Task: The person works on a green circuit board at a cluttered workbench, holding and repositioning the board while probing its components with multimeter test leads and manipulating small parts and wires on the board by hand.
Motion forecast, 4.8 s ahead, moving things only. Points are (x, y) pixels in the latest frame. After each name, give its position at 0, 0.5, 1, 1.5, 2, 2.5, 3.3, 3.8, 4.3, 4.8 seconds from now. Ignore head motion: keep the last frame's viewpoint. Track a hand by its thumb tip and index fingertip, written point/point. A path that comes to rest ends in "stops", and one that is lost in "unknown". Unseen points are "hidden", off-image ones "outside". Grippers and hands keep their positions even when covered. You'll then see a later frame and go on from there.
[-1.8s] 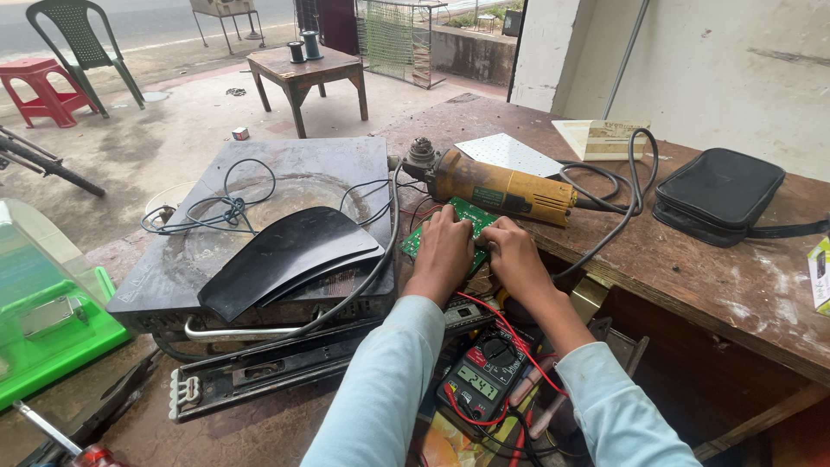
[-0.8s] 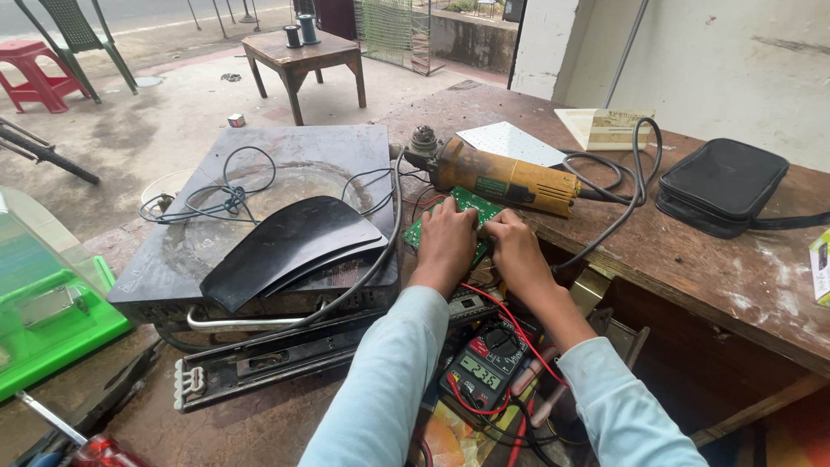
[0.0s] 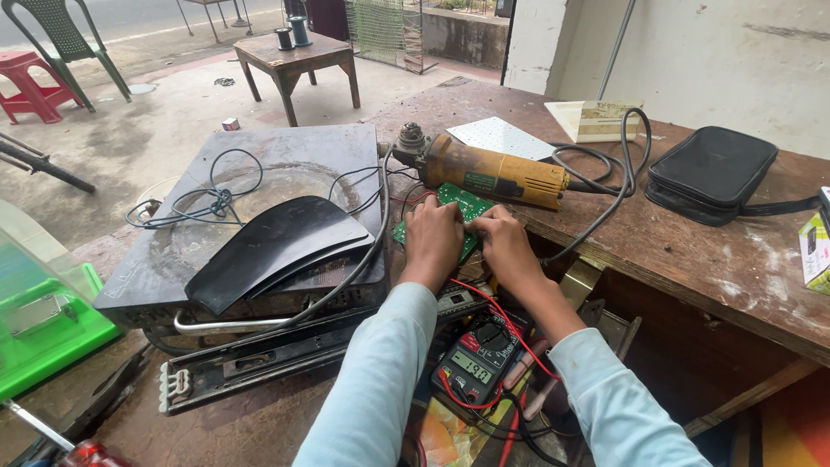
left hand: (458, 222)/(457, 221) (456, 221)/(456, 220) (456, 219)/(456, 217) (459, 220)/(455, 214) (457, 221)/(453, 213) (456, 220)/(455, 215) (450, 219)/(452, 215) (443, 222)/(446, 222) (436, 228)/(439, 225) (436, 232)/(440, 226)
right hand: (487, 234)/(469, 224) (485, 231)/(467, 223) (485, 231)/(466, 222) (485, 230)/(468, 223) (485, 229)/(468, 223) (486, 230)/(469, 223) (483, 225)/(468, 222) (482, 231)/(469, 225) (470, 230)/(467, 223) (473, 231)/(462, 226)

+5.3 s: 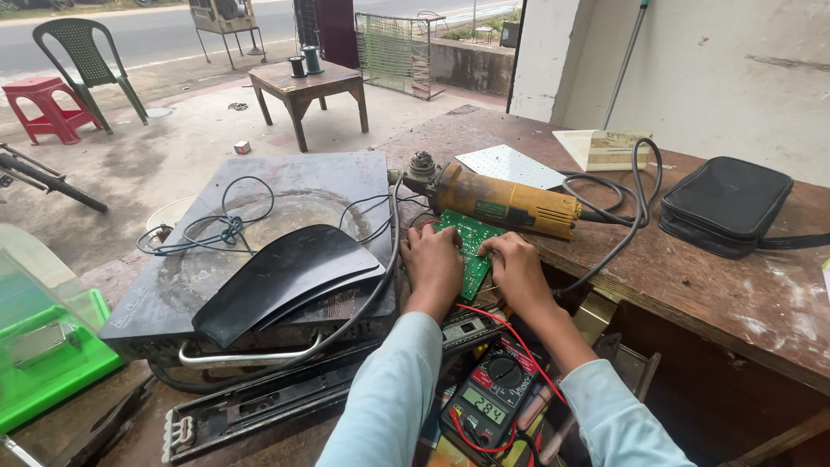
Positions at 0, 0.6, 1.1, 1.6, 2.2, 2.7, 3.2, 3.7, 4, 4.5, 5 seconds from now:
black multimeter test lead: (530, 444) (533, 446) (535, 446) (535, 444) (535, 445) (536, 447) (537, 448) (536, 453) (537, 454) stops

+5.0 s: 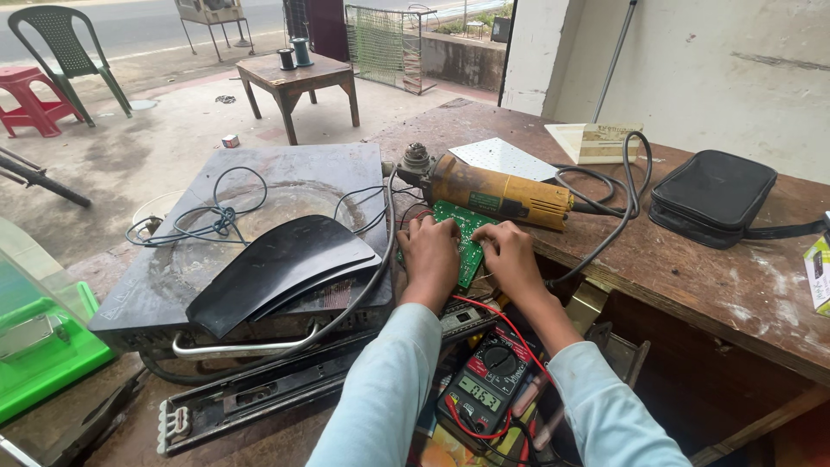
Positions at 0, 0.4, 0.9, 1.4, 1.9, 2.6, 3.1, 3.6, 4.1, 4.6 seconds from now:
red multimeter test lead: (520, 337) (522, 338) (525, 340) (521, 338) (526, 337) (530, 344) (528, 348) (529, 349) (527, 352) (528, 356)
left hand: (453, 236)/(456, 236) (454, 239)/(458, 239) (455, 239)/(460, 239) (454, 238)/(458, 235) (455, 239)/(458, 235) (458, 230)/(460, 229) (482, 249)/(480, 245) (479, 252)/(484, 252) stops
right hand: (484, 241)/(475, 235) (484, 242)/(474, 236) (484, 242)/(474, 237) (481, 235)/(470, 235) (483, 239)/(471, 235) (498, 245)/(490, 243) (502, 242)/(501, 238) (495, 251)/(490, 249) stops

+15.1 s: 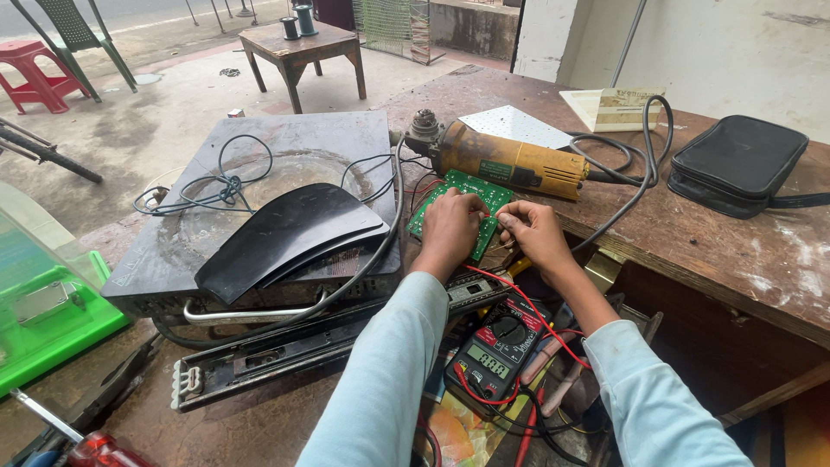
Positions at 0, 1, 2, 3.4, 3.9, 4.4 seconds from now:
left hand: (481, 214)/(483, 213) (482, 214)/(482, 214) (463, 200)/(466, 202) (454, 207)/(457, 206) (456, 208)/(457, 206) (461, 214)/(457, 206)
right hand: (498, 216)/(494, 218) (497, 216)/(493, 220) (499, 212)/(495, 216) (489, 230)/(484, 221) (506, 229)/(486, 223) (502, 228)/(490, 221)

